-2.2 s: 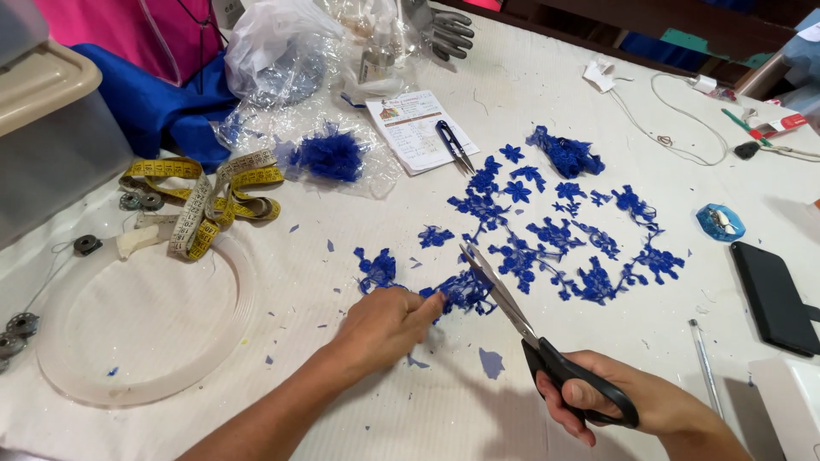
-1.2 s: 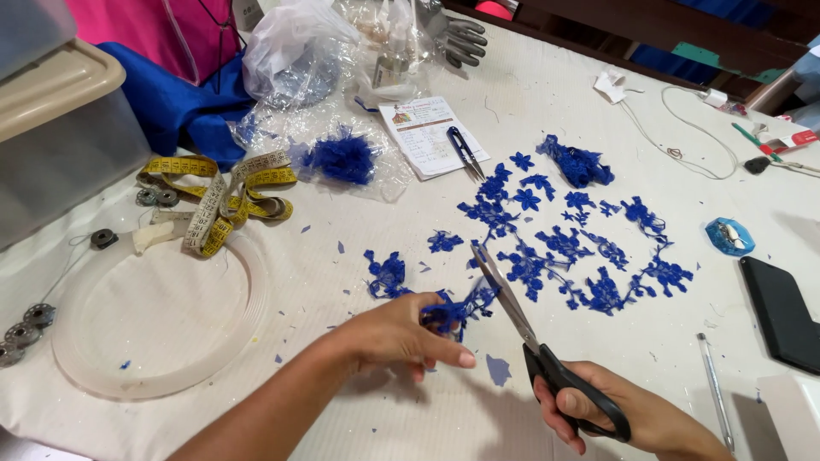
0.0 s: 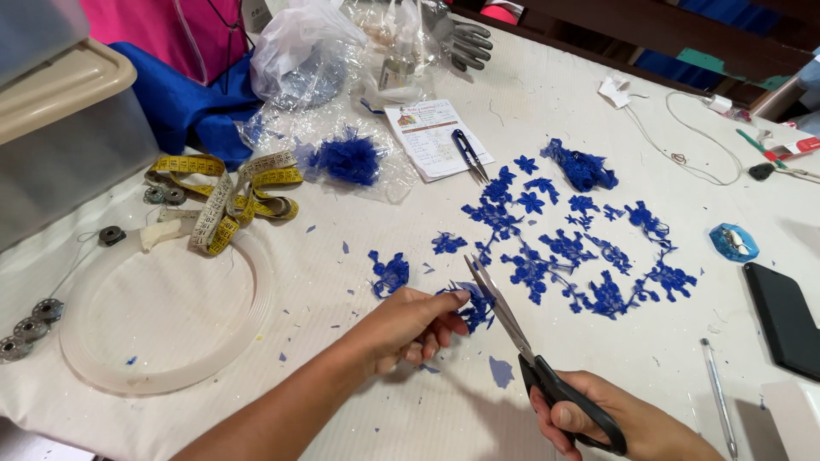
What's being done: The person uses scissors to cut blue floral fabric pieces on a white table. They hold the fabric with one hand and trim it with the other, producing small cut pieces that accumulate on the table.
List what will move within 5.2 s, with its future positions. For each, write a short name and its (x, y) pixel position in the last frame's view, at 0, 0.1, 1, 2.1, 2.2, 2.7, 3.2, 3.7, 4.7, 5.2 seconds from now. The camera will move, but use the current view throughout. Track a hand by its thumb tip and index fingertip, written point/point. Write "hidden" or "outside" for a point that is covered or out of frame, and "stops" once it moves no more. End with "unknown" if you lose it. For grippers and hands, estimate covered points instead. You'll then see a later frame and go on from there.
large black-handled scissors: (528, 355) (529, 355) (535, 338) (537, 346) (533, 349) (528, 364) (525, 383) (517, 369) (502, 344) (503, 342)
blue floral lace strip with sheer mesh: (471, 306) (471, 305) (455, 300) (469, 315) (465, 314) (453, 298) (448, 296) (451, 300) stops
left hand: (468, 295)/(465, 333) (468, 307)/(464, 330) (459, 248)/(462, 267) (476, 278)/(468, 278) (476, 277)/(461, 273) (466, 265)/(460, 253) (453, 263)/(448, 256) (461, 272)/(456, 265) (470, 278)/(467, 279) (480, 294)/(471, 284)
right hand: (542, 401)/(533, 418) (544, 401)/(533, 418) (547, 385)/(547, 410) (546, 397)/(549, 411) (542, 397)/(548, 416) (548, 409)/(534, 425) (548, 422)/(521, 434) (536, 415)/(522, 428) (505, 399)/(501, 402) (506, 397)/(503, 402)

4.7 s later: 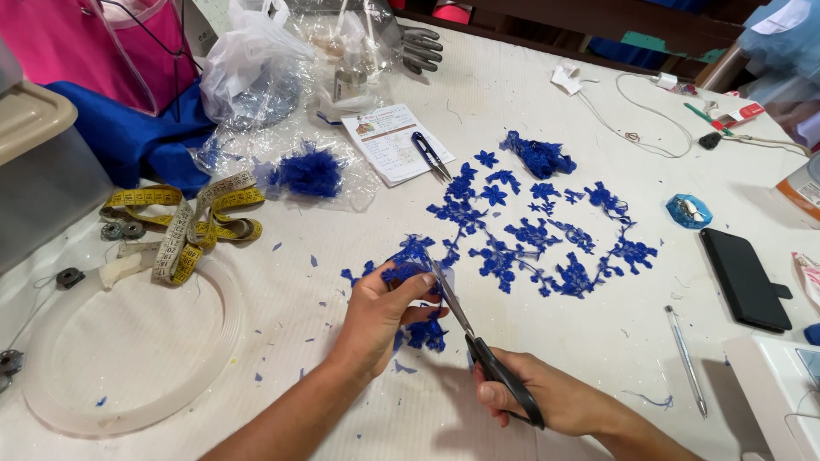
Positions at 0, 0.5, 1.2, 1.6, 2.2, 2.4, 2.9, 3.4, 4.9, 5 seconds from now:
left hand: (432, 276)/(430, 277) (443, 290)/(435, 281) (445, 303)/(435, 287) (445, 302)/(436, 285) (444, 301)/(434, 281) (443, 301)/(434, 285) (444, 298)/(434, 283) (434, 284)/(429, 279) stops
right hand: (476, 388)/(477, 392) (477, 386)/(479, 392) (476, 391)/(491, 389) (473, 392)/(494, 389) (475, 388)/(490, 389) (477, 385)/(489, 389) (478, 383)/(489, 389) (477, 385)/(488, 391) (474, 373)/(481, 386) (475, 371)/(481, 385)

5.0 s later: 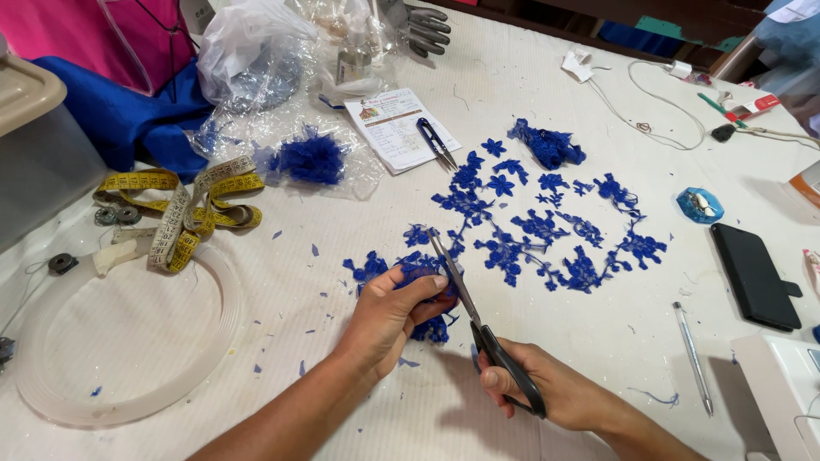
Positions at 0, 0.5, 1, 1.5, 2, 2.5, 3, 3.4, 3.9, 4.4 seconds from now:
large black-handled scissors: (477, 324) (478, 323) (477, 326) (477, 329) (478, 329) (479, 327) (487, 329) (498, 360) (480, 365) (470, 360)
blue floral lace strip with sheer mesh: (429, 298) (427, 297) (423, 287) (421, 284) (427, 295) (430, 298) (426, 289) (416, 309) (419, 317) (419, 319)
left hand: (444, 280)/(438, 273) (440, 275)/(436, 270) (430, 264)/(430, 260) (425, 261)/(425, 258) (436, 272)/(436, 273) (439, 275)/(438, 274) (434, 267)/(429, 270) (433, 290)/(418, 292) (440, 313)/(434, 315) (442, 313)/(433, 315)
right hand: (480, 368)/(485, 381) (480, 368)/(484, 379) (480, 371)/(489, 381) (482, 374)/(490, 383) (486, 375)/(489, 386) (487, 372)/(490, 385) (499, 386)/(495, 386) (526, 407)/(530, 404) (506, 420)/(521, 409) (496, 415)/(516, 406)

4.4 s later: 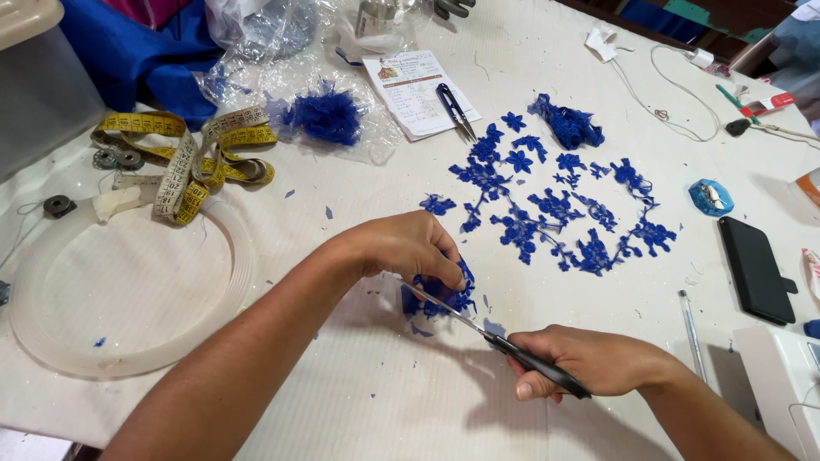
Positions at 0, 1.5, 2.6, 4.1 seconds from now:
large black-handled scissors: (487, 334) (486, 333) (506, 320) (518, 315)
blue floral lace strip with sheer mesh: (441, 291) (441, 290) (452, 269) (444, 271)
left hand: (466, 285)/(456, 287) (465, 289)/(458, 291) (473, 246)/(463, 250) (446, 245)/(421, 240)
right hand: (514, 390)/(530, 382) (512, 389)/(525, 379) (526, 368)/(527, 374) (506, 376)/(548, 355)

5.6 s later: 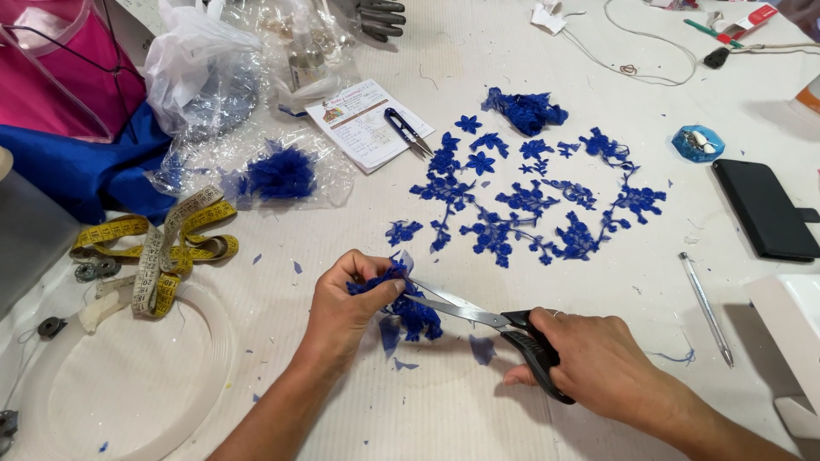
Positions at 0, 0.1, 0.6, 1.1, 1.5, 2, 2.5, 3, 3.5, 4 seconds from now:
right hand: (504, 381)/(540, 342) (506, 383)/(540, 351) (520, 386)/(540, 374) (513, 383)/(538, 376) (506, 385)/(541, 373) (497, 384)/(535, 366) (500, 386)/(538, 366) (500, 385)/(534, 376) (494, 385)/(529, 374) (489, 384)/(523, 375)

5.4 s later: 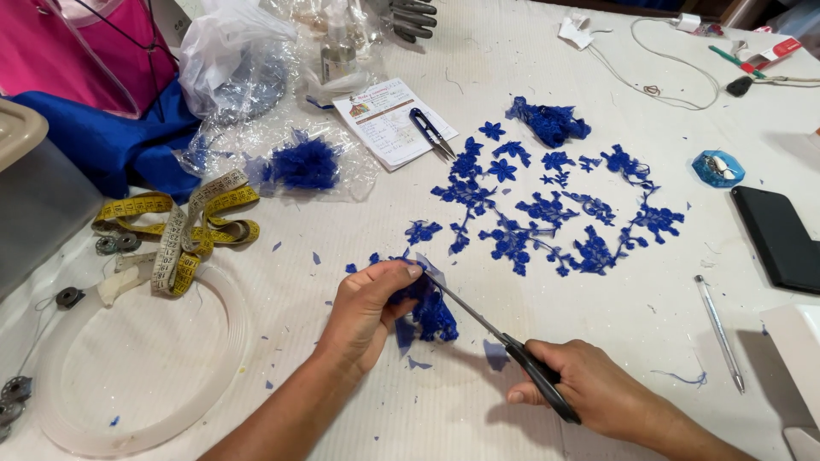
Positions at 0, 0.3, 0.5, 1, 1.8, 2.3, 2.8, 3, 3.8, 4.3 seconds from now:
large black-handled scissors: (505, 339) (504, 339) (505, 339) (510, 337) (507, 219) (454, 237) (413, 257) (414, 240) (519, 340) (505, 340)
blue floral lace strip with sheer mesh: (428, 305) (428, 305) (428, 305) (429, 304) (444, 314) (448, 319) (432, 330) (431, 324) (435, 310) (436, 317)
left hand: (418, 269)/(413, 269) (418, 270)/(415, 269) (418, 271)/(414, 269) (415, 266)/(411, 266) (448, 298)/(446, 301) (434, 332)/(431, 270) (438, 326)/(445, 316) (436, 315)/(439, 308) (427, 280)/(425, 280) (435, 289)/(435, 290)
right hand: (504, 394)/(538, 390) (505, 395)/(537, 389) (505, 395)/(538, 389) (512, 394)/(543, 386) (478, 298)/(485, 276) (465, 316)/(467, 287) (450, 325)/(446, 299) (442, 312)/(445, 281) (520, 398)/(555, 389) (503, 398)/(536, 390)

